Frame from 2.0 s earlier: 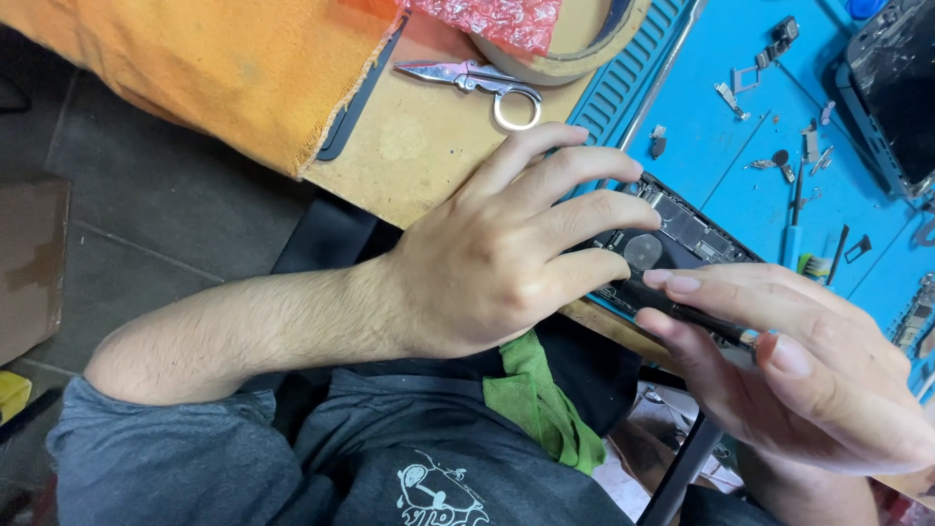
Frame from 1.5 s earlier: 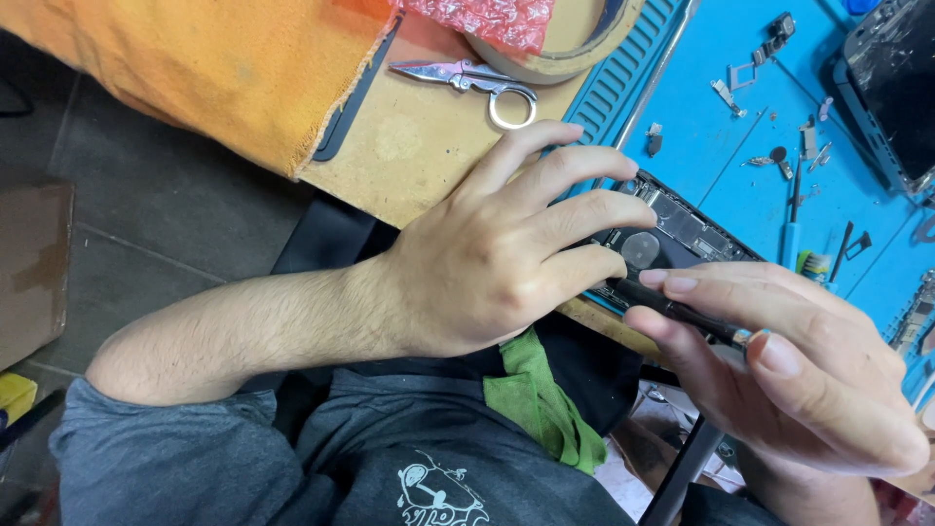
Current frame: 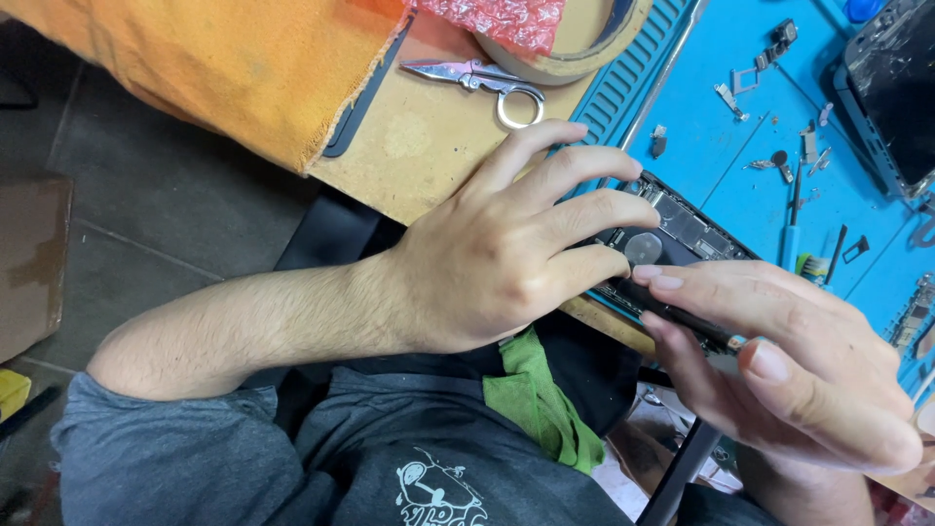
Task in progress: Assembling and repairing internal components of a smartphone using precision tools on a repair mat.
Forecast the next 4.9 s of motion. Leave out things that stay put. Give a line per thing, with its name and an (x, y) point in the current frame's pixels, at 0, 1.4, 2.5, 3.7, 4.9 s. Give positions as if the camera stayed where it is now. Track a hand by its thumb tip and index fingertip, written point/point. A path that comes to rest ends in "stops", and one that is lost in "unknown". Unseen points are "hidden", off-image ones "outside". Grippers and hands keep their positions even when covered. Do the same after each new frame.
left hand: (625, 238)/(614, 251) (587, 300)/(666, 171) stops
right hand: (655, 314)/(754, 350) (643, 317)/(772, 355) (655, 314)/(746, 335) (648, 316)/(760, 341) (647, 313)/(750, 345)

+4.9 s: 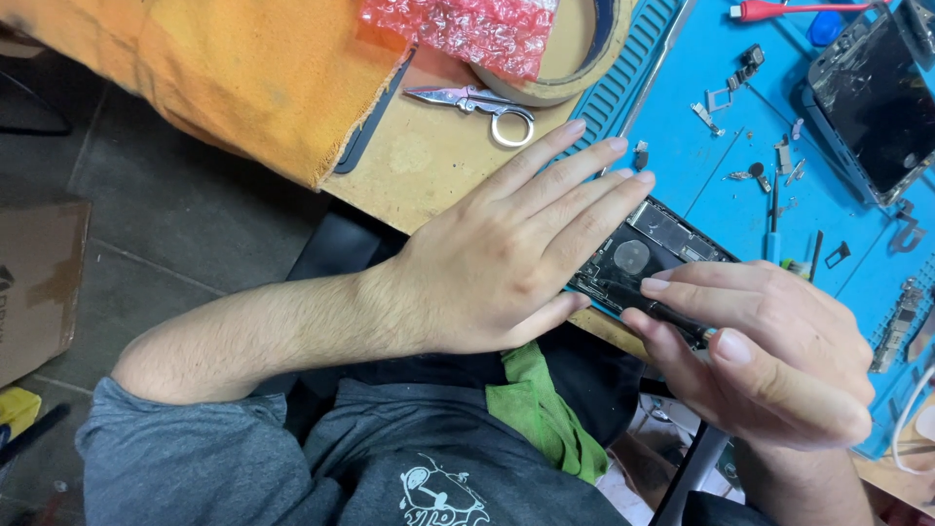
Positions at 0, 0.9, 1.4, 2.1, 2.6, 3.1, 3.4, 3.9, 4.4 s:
black precision screwdriver: (657, 310) (662, 313) outside outside (912, 354) outside (910, 353) (882, 352) (929, 343)
left hand: (586, 304)/(648, 182) (588, 306)/(645, 184) (603, 305)/(657, 182) (609, 321)/(667, 204) (618, 347)/(694, 215) (652, 349)/(711, 225) (652, 356)/(711, 230) (645, 350)/(705, 229) (657, 357)/(713, 239)
right hand: (635, 312)/(721, 332) (640, 315)/(711, 329) outside outside (889, 349)/outside outside (904, 361)/outside (878, 363)/(903, 338) outside

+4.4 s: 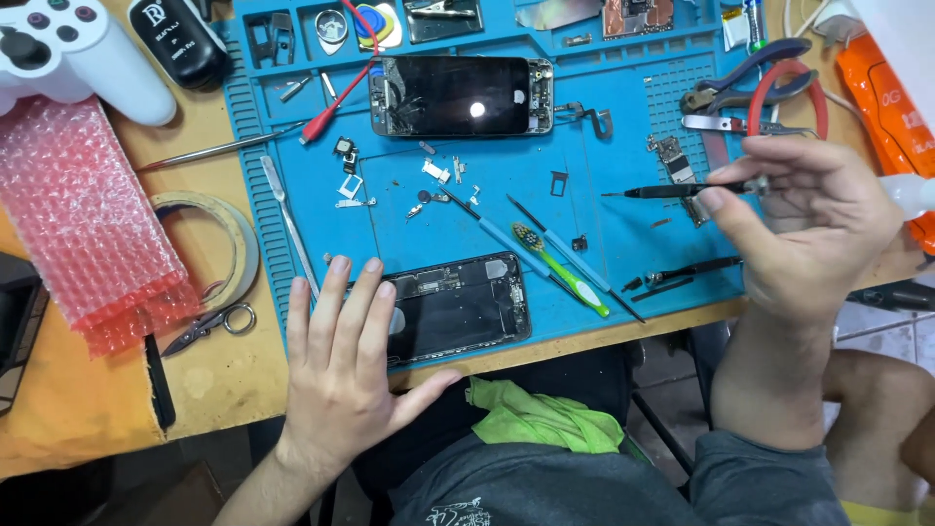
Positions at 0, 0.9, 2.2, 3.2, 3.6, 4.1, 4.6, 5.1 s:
black precision screwdriver: (681, 190) (618, 137) (480, 268) (460, 274) (451, 288) (448, 304) (444, 309) (441, 301)
left hand: (469, 369)/(390, 290) (468, 370)/(393, 287) (355, 369)/(321, 339) (332, 357)/(318, 354) (324, 353)/(318, 353) (320, 355)/(316, 356) (319, 354)/(315, 356) (349, 354)/(310, 338)
right hand: (702, 179)/(753, 141) (633, 129)/(658, 113) (513, 268)/(524, 230) (468, 270)/(491, 236) (462, 289)/(478, 259) (460, 303)/(479, 287) (458, 309)/(477, 297) (456, 301)/(478, 284)

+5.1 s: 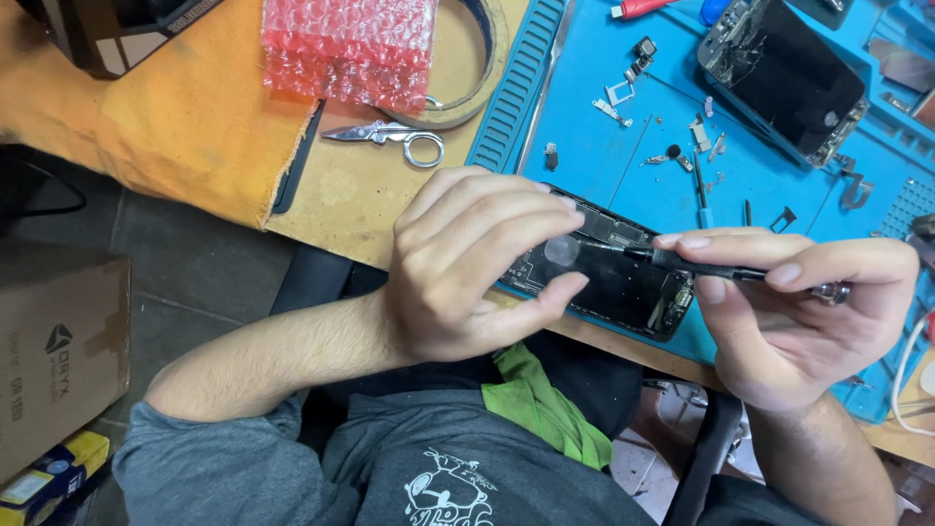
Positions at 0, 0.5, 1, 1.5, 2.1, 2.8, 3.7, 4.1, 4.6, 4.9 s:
black precision screwdriver: (701, 266) (724, 258) (725, 255) (704, 243) (693, 242) (681, 239) stops
left hand: (590, 263)/(575, 222) (604, 368)/(639, 246) (588, 370)/(643, 243) (593, 382)/(645, 237) (585, 378)/(643, 241) (597, 369)/(635, 232) (613, 296)/(595, 207) (608, 288)/(592, 207) stops
right hand: (715, 276)/(792, 276) (709, 260)/(809, 265) (713, 250)/(819, 257) (690, 246)/(789, 238) (678, 246)/(765, 231) (668, 248)/(738, 225) (678, 246)/(742, 226) (669, 248)/(748, 228) (677, 252)/(755, 228) (678, 252)/(750, 231)

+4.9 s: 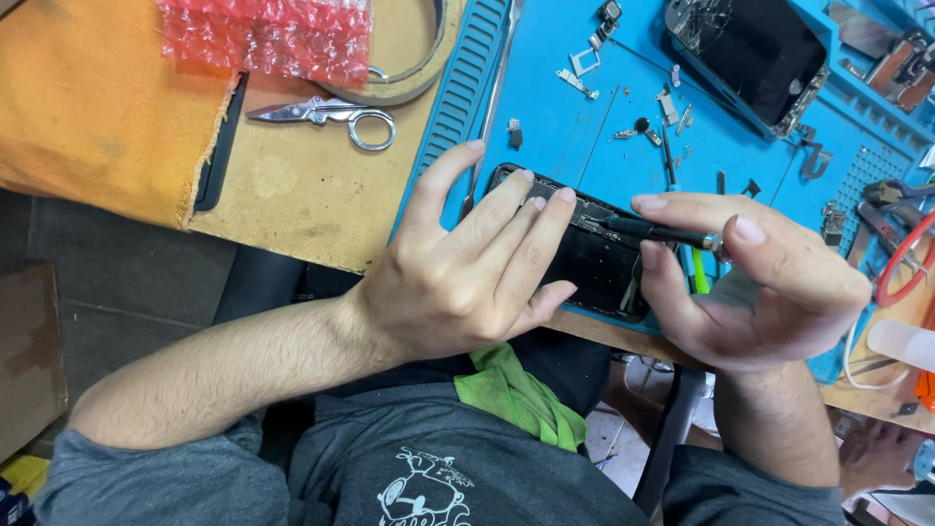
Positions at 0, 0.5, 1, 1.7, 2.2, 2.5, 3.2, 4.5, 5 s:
right hand: (652, 237)/(731, 214) (637, 236)/(726, 222) (633, 234)/(729, 219) (637, 238)/(731, 229) (639, 238)/(718, 233) (636, 237)/(726, 222) (642, 235)/(728, 220) (643, 237)/(735, 221) (647, 229)/(737, 200)

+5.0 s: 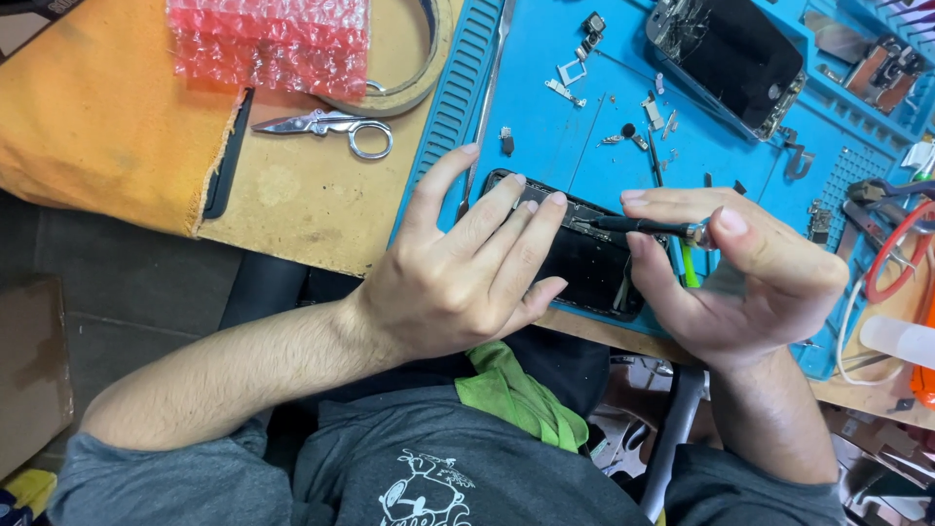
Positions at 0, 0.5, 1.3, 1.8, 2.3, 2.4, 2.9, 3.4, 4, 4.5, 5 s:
black precision screwdriver: (637, 225) (638, 228) (638, 226) (635, 225) (635, 229) (637, 230) (839, 231) (829, 265) (732, 235) stops
small black phone camera module: hidden hidden hidden hidden hidden hidden (726, 257) (726, 257) (726, 257) (756, 262) outside
left hand: (572, 273)/(556, 198) (572, 270)/(556, 198) (572, 269)/(557, 198) (570, 270)/(557, 200) (572, 271)/(557, 200) (571, 273)/(555, 202) (571, 272)/(561, 206) (591, 304)/(575, 223) (588, 291)/(580, 220) (581, 291)/(578, 219) (568, 296)/(587, 232)
right hand: (634, 229)/(713, 197) (628, 231)/(714, 216) (632, 231)/(711, 225) (629, 230)/(701, 216) (627, 233)/(700, 222) (626, 234)/(698, 223) (862, 231)/(870, 231) (871, 279)/outside (762, 257)/(799, 234) (759, 260)/(771, 245) outside

